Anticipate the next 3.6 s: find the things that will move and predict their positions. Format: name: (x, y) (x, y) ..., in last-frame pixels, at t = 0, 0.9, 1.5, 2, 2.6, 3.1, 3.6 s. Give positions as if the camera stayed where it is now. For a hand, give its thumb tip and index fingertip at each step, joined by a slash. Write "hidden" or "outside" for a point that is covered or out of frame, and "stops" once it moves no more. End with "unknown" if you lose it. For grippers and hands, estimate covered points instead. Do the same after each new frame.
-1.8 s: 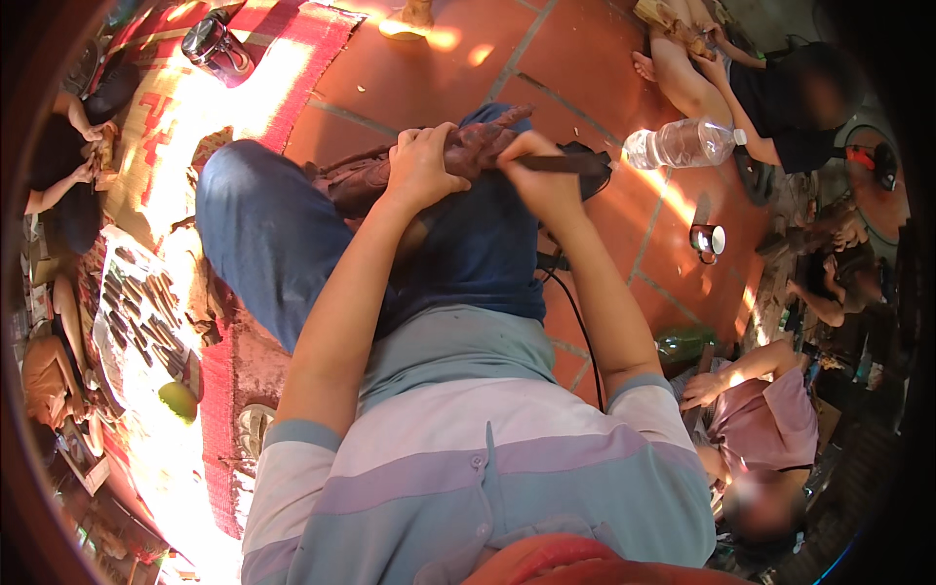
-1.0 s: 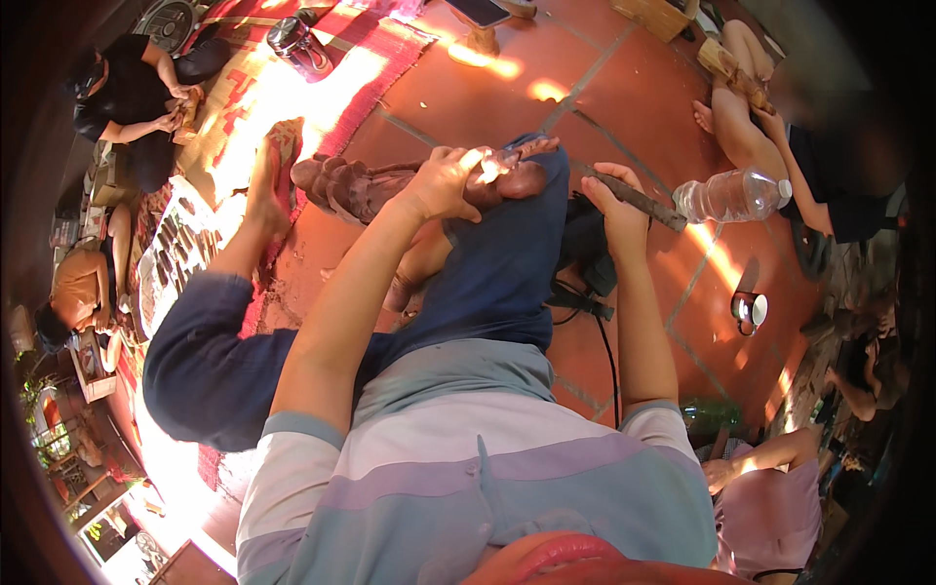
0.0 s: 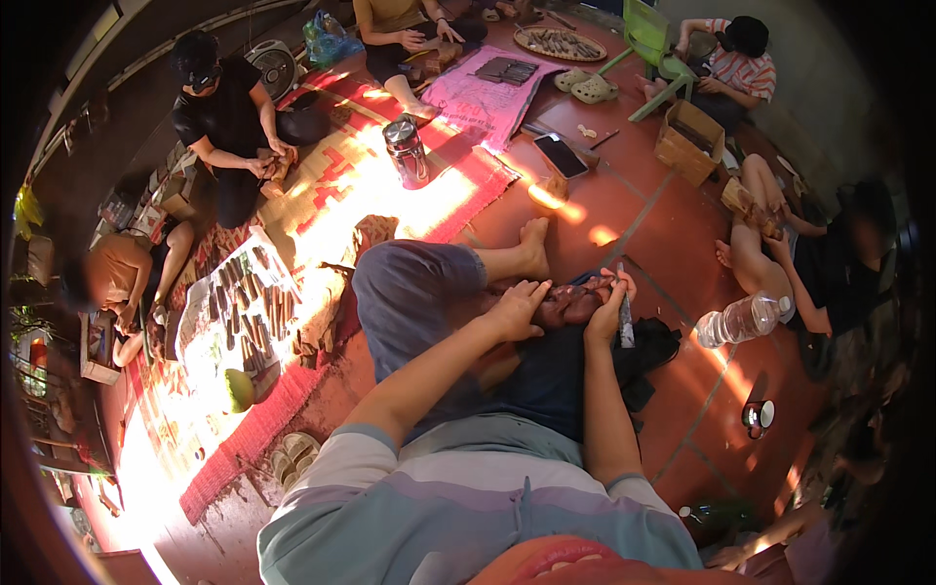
carved wooden statue: (562, 306) (523, 314) (531, 318) (532, 315) (538, 319) (538, 319) hidden
flat metal scraping blade: (624, 310) (617, 307) (644, 313) (622, 318) (613, 305) (612, 301) (639, 298)
left hand: (538, 334)/(549, 280) (375, 312)/(385, 309) (352, 310)/(369, 307) (506, 334)/(510, 277) (524, 349)/(523, 299) (523, 349)/(523, 298) unknown
right hand: (625, 282)/(618, 270) (610, 278)/(605, 267) (640, 280)/(634, 263) (587, 309)/(588, 305) (580, 312)/(582, 307) (576, 309)/(580, 308) (597, 303)/(606, 304)

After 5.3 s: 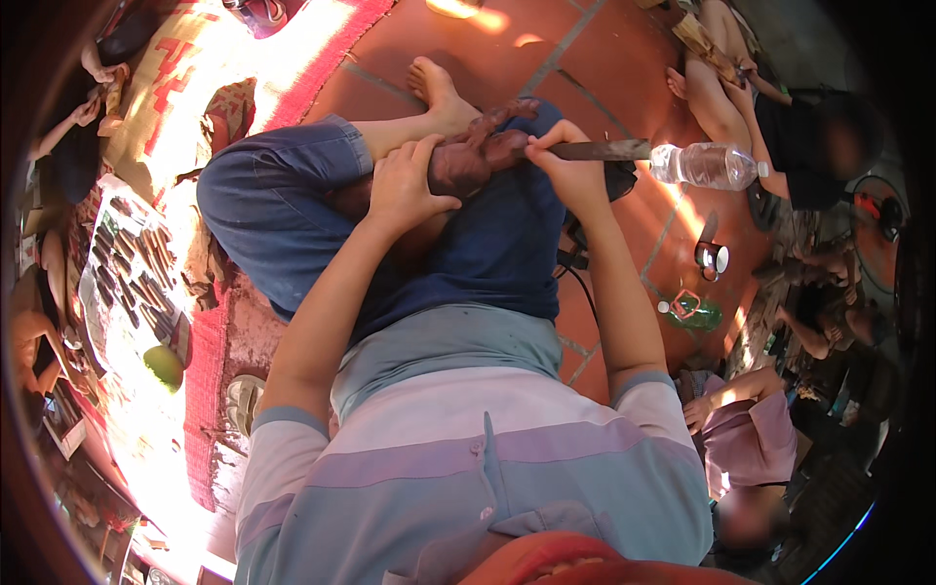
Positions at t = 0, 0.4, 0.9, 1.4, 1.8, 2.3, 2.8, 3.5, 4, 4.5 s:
flat metal scraping blade: (592, 151) (573, 175) (592, 167) (558, 163) (602, 162) (569, 170) (600, 173) (569, 168) (566, 140) (570, 108)
right hand: (519, 150)/(527, 153) (515, 158)/(525, 159) (520, 155)/(528, 154) (507, 155)/(515, 156) (535, 151)/(543, 152) (513, 158)/(518, 158) (534, 151)/(542, 156) (518, 160)/(524, 158) (510, 146)/(516, 144) (514, 127)/(520, 123)

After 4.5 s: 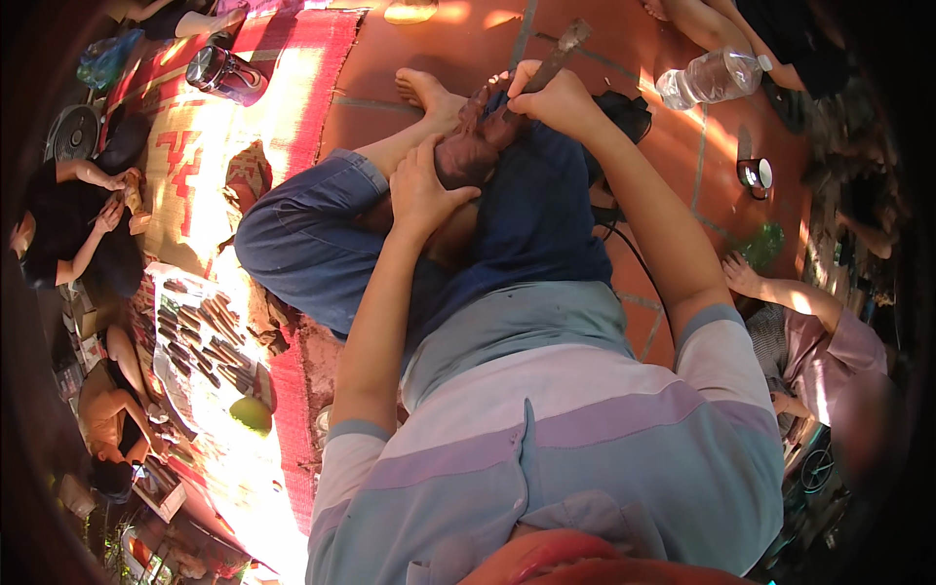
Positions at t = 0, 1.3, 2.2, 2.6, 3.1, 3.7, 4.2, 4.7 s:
flat metal scraping blade: (548, 66) (561, 96) (554, 70) (559, 64) (509, 69) (578, 51) (523, 51) (535, 97)
left hand: (472, 191)/(439, 136) (472, 184)/(436, 132) (472, 192)/(429, 140) (472, 194)/(429, 143) (465, 195)/(423, 142) (561, 211)/(568, 196) (419, 195)/(410, 166) (464, 196)/(421, 151)
right hand: (503, 103)/(508, 97) (512, 118)/(514, 112) (511, 105)/(518, 100) (520, 103)/(526, 101) (498, 105)/(497, 99) (532, 79)/(534, 75) (499, 94)/(507, 85) (488, 117)/(494, 116)

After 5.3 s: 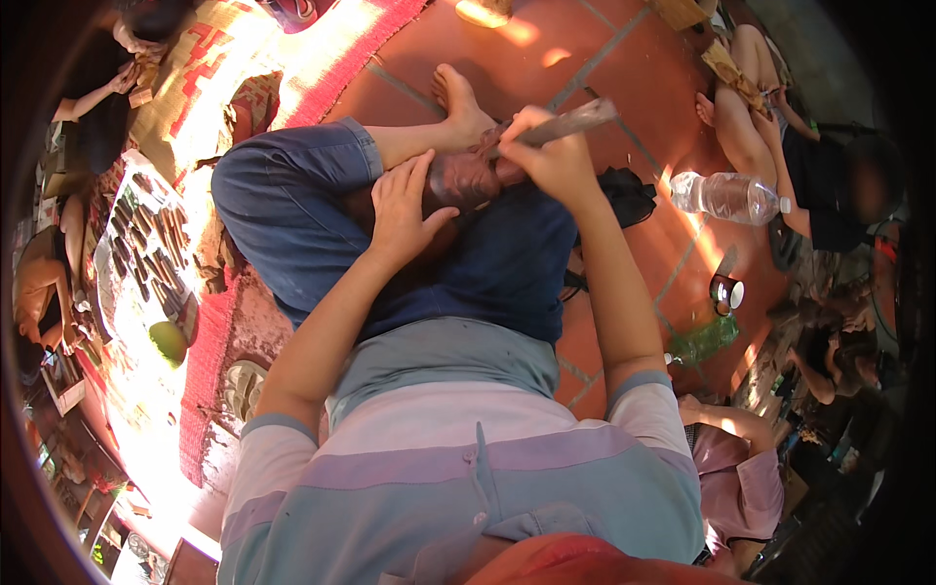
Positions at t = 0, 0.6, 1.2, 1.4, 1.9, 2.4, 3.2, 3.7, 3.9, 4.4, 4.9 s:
flat metal scraping blade: (559, 126) (547, 119) (555, 126) (569, 144) (578, 143) (572, 166) (582, 171) (582, 154) (562, 161) (564, 174) (567, 155)
left hand: (452, 214)/(431, 155) (451, 213)/(430, 153) (448, 214)/(427, 154) (446, 214)/(425, 152) (443, 212)/(421, 149) (540, 254)/(564, 189) (539, 256)/(568, 193) (545, 253)/(574, 185) (538, 264)/(565, 197) (537, 275)/(563, 203) (549, 256)/(568, 178)

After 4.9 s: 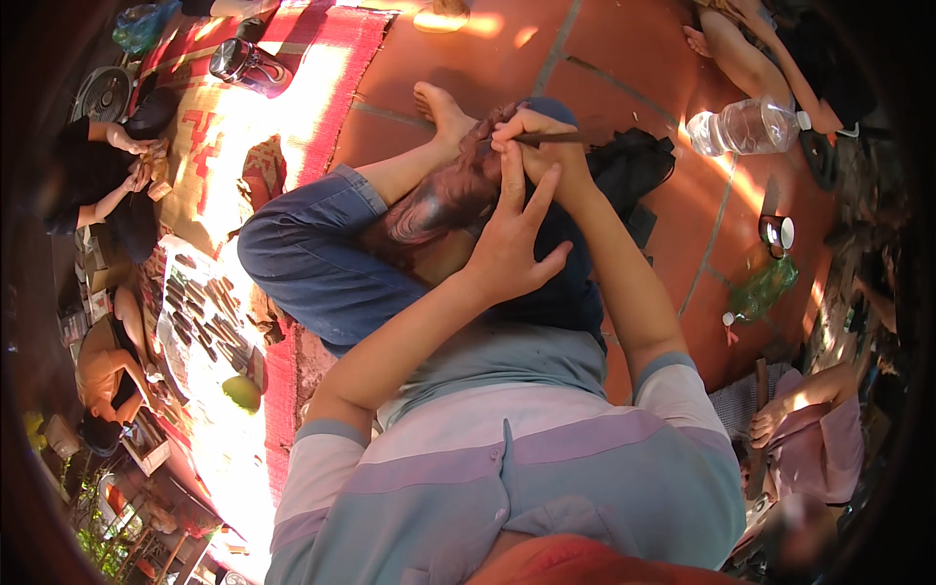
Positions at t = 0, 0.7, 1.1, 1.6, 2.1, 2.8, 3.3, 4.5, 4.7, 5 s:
flat metal scraping blade: (553, 137) (549, 141) (530, 134) (533, 127) (521, 90) (499, 96) (515, 82) (487, 68) (479, 76) (476, 80)
left hand: (562, 246)/(552, 163) (559, 256)/(546, 173) (555, 253)/(539, 170) (554, 255)/(533, 177) (564, 234)/(530, 146) (437, 238)/(416, 183) stops
right hand: (499, 144)/(503, 139) (497, 150)/(500, 146) (485, 159)/(491, 151) (481, 149)/(489, 142) (481, 130)/(486, 124) (466, 134)/(470, 125) (477, 122)/(482, 113) (465, 125)/(473, 120) stops

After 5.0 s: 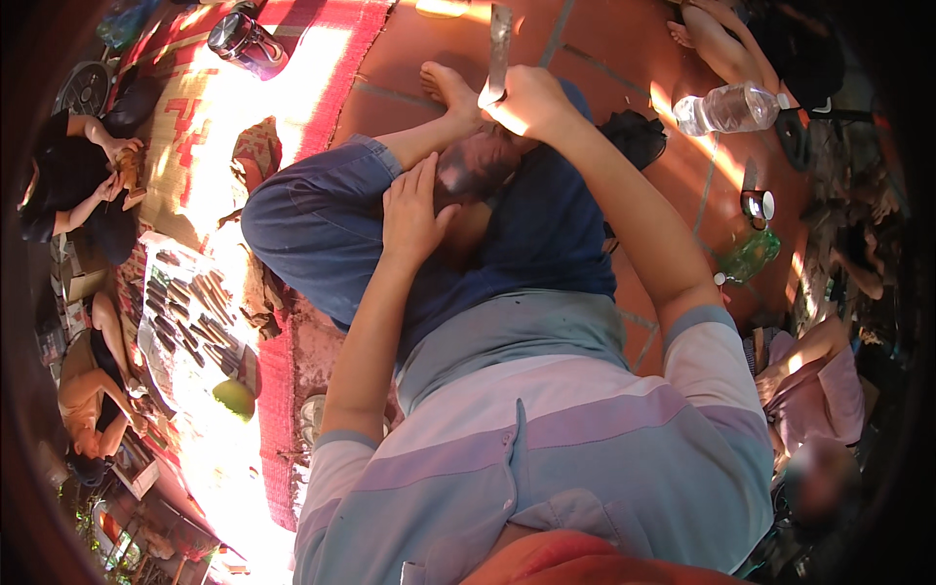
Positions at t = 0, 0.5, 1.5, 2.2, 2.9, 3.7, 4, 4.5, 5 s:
flat metal scraping blade: (497, 56) (491, 51) (462, 39) (524, 38) (541, 51) (550, 62) (550, 66) (547, 69) (523, 83)
right hand: (488, 103)/(492, 96) (487, 99)/(488, 93) (469, 86)/(481, 89) (497, 89)/(497, 84) (506, 101)/(510, 98) (508, 105)/(510, 97) (505, 100)/(506, 94) (506, 102)/(509, 93) (496, 102)/(499, 96)

